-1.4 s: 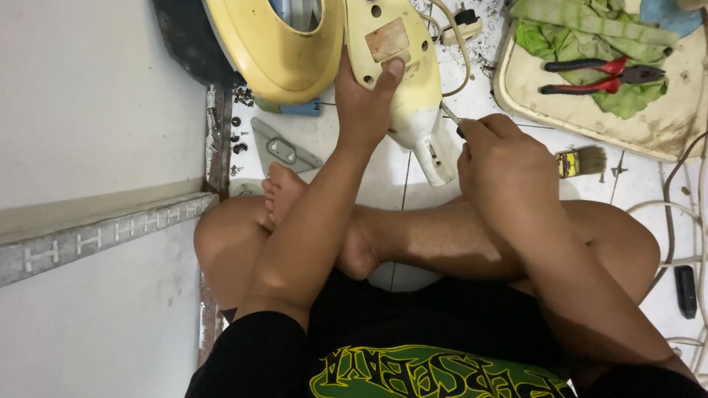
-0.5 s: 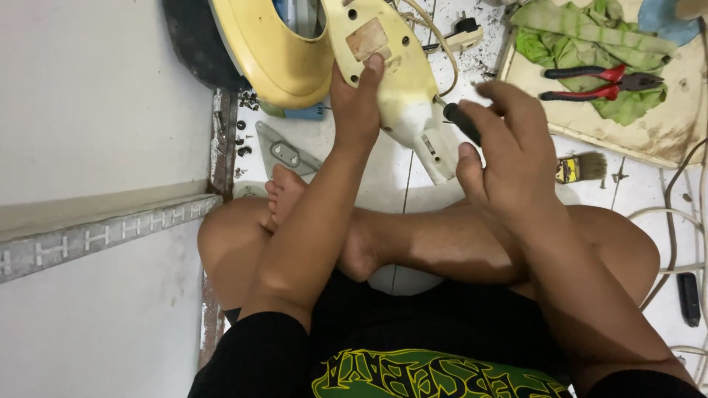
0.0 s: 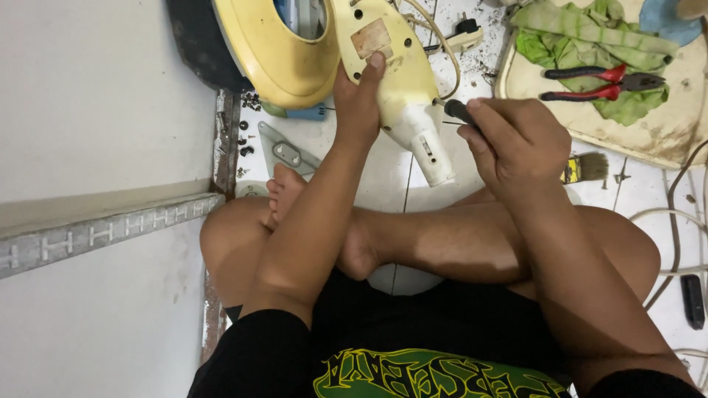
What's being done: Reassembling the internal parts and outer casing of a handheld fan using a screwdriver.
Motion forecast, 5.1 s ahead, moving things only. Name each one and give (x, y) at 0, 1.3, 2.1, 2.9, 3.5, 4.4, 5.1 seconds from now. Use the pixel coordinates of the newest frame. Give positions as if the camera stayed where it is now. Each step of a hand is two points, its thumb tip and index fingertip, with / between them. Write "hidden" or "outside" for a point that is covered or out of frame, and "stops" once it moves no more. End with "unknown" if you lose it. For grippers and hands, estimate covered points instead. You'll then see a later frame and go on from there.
pale yellow fan neck housing: (372, 41) (388, 87) (365, 77) (370, 77) (370, 76) stops
black-handled screwdriver: (458, 111) (458, 203) (438, 166) (427, 170) (429, 169) (429, 164) (436, 161)
left hand: (376, 60)/(373, 46) (392, 106)/(376, 91) (368, 91)/(360, 80) (377, 90)/(365, 81) (376, 89)/(363, 77) (362, 92)/(359, 79) (369, 94)/(364, 78)
right hand: (462, 120)/(472, 103) (455, 203)/(465, 192) (444, 180)/(445, 159) (429, 192)/(424, 168) (436, 184)/(432, 162) (435, 182)/(432, 173) (432, 170)/(444, 155)

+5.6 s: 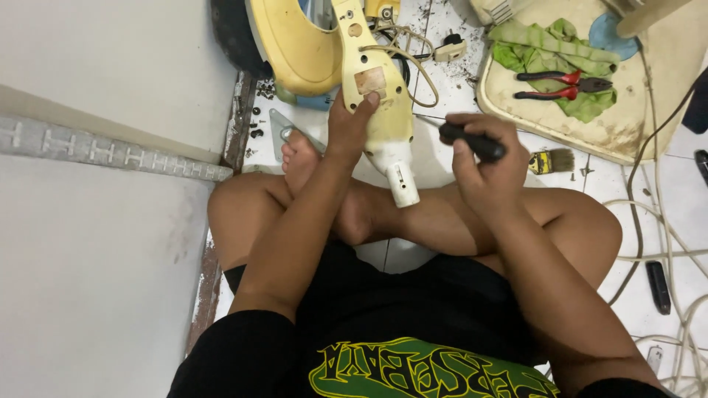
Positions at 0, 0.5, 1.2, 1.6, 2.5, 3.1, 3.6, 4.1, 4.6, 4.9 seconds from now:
black-handled screwdriver: (455, 134) (432, 102) (418, 101) (426, 92) (418, 97) stops
left hand: (379, 93)/(364, 83) (376, 89)/(361, 77) (382, 90)/(362, 74) (385, 92)/(364, 74) (386, 89)/(369, 75) stops
right hand: (460, 138)/(472, 130) (435, 108)/(446, 102) (409, 103)/(424, 100) (437, 105)/(435, 82) (425, 120)/(428, 75) (422, 105)/(425, 85) (426, 108)/(431, 73) (420, 111)/(422, 88) (426, 112)/(427, 85) (425, 106)/(424, 85)

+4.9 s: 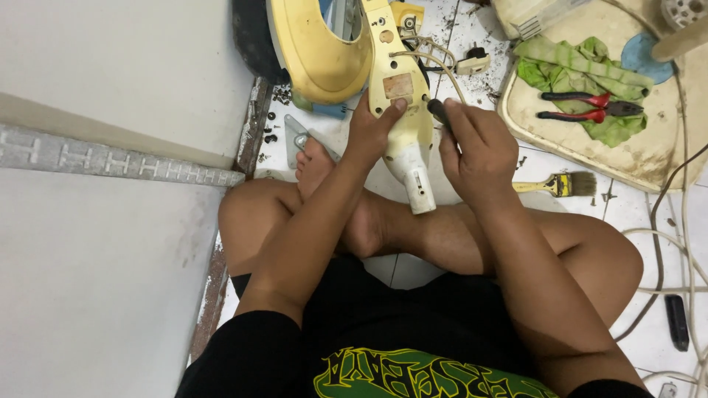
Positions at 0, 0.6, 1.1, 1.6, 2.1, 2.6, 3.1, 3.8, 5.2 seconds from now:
pale yellow fan neck housing: (397, 87) (400, 88) (400, 91) (409, 90) (415, 89) (417, 87) (417, 88) (421, 87) (426, 89)
black-handled screwdriver: (438, 109) (443, 115) (479, 98) (443, 118) (430, 125) (421, 124) (424, 121) stops
left hand: (408, 99)/(395, 88) (410, 100)/(396, 89) (409, 102)/(397, 90) (422, 122)/(391, 85) (421, 126)/(399, 82) (422, 125)/(402, 81) (428, 125)/(405, 82) (438, 123)/(404, 81) (440, 124)/(407, 78)
right hand: (445, 122)/(447, 101) (447, 132)/(449, 105) (515, 109)/(526, 91) (472, 127)/(483, 109) (446, 141)/(459, 119) (435, 141)/(441, 109) (434, 134)/(457, 113) (441, 132)/(454, 110) (431, 127)/(468, 137)

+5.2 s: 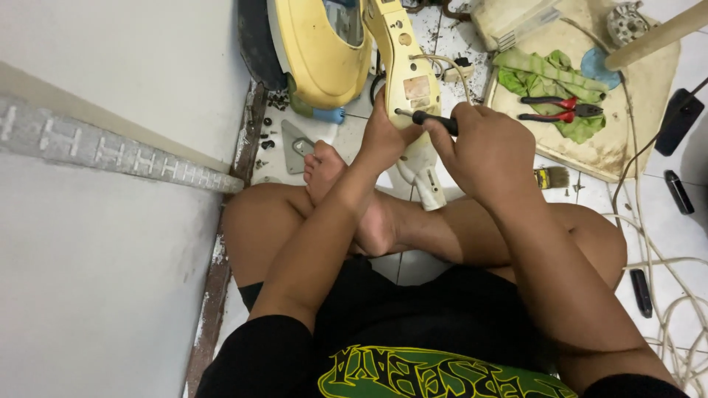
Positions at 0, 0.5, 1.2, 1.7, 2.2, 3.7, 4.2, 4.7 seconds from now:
pale yellow fan neck housing: (414, 91) (417, 91) (420, 90) (422, 96) (420, 99) (417, 94) (405, 105) (407, 106)
black-handled screwdriver: (426, 119) (428, 120) (435, 118) (500, 64) (483, 70) (449, 73) (441, 87) (442, 82)
left hand: (430, 123)/(393, 81) (434, 126)/(398, 82) (433, 128)/(399, 83) (426, 135)/(406, 86) (422, 142)/(406, 86) (409, 87)/(383, 38) (393, 69)/(382, 42) (343, 47)/(398, 52)
right hand: (433, 122)/(463, 131) (436, 132)/(451, 113) (445, 108)/(458, 110) outside (431, 27)/(429, 25) (422, 51)/(405, 17) (405, 62)/(390, 34) (409, 55)/(390, 33)

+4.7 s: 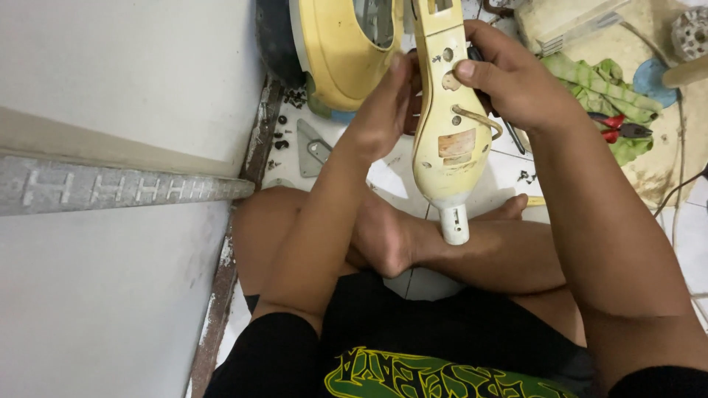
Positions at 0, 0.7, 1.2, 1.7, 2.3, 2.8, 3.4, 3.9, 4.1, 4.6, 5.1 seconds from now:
pale yellow fan neck housing: (451, 124) (464, 115) (457, 118) (435, 112) (431, 113) (430, 114) (432, 116) (433, 116) (431, 116) (428, 104) (438, 115)
black-handled screwdriver: (496, 104) (507, 96) (505, 104) (530, 108) (489, 124) (457, 120) (457, 117) (458, 115) (449, 116) (458, 102) (475, 118)
left hand: (391, 53)/(448, 58) (460, 121)/(440, 64) (451, 112)/(443, 67) (420, 99)/(415, 66) (415, 98)/(413, 70) (415, 98)/(414, 71) (415, 102)/(412, 72) (416, 104)/(413, 76) (415, 106)/(410, 75) (423, 101)/(383, 67) (433, 123)/(404, 81)
right hand: (464, 70)/(444, 38) (479, 70)/(463, 24) (469, 70)/(470, 32) (590, 78)/(602, 65) (501, 139)/(540, 140) (450, 130)/(467, 119) (462, 137)/(486, 124) (487, 134)/(488, 129) (468, 124)/(475, 132) (487, 117)/(489, 106) (477, 124)/(489, 134)

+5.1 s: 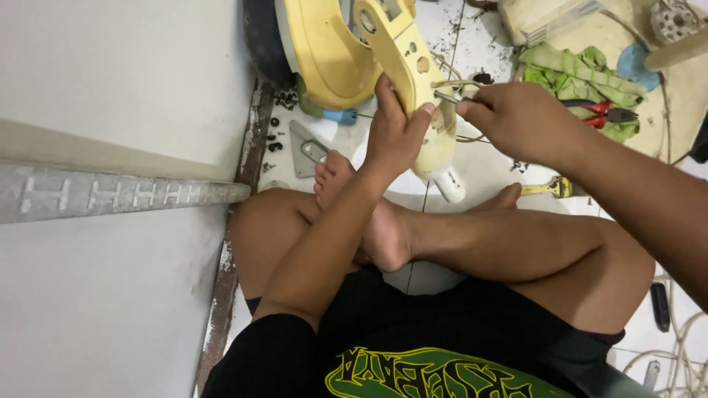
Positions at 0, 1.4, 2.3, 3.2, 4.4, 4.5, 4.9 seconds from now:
pale yellow fan neck housing: (428, 104) (415, 128) (410, 127) (408, 129) (404, 124) (409, 126) (416, 109)
black-handled screwdriver: (465, 104) (449, 141) (443, 139) (445, 143) (441, 141) (444, 143) (531, 173)
left hand: (424, 112)/(392, 72) (410, 94)/(392, 82) (405, 91)/(389, 84) (404, 96)/(383, 84) (398, 91)/(380, 82) (402, 90)/(382, 82) (359, 47)/(382, 50)
right hand: (466, 109)/(479, 119) (449, 152)/(455, 146) (444, 150)/(457, 141) (440, 146)/(447, 139) (444, 132)/(438, 148) (445, 141)/(441, 142) (502, 207)/(521, 164)

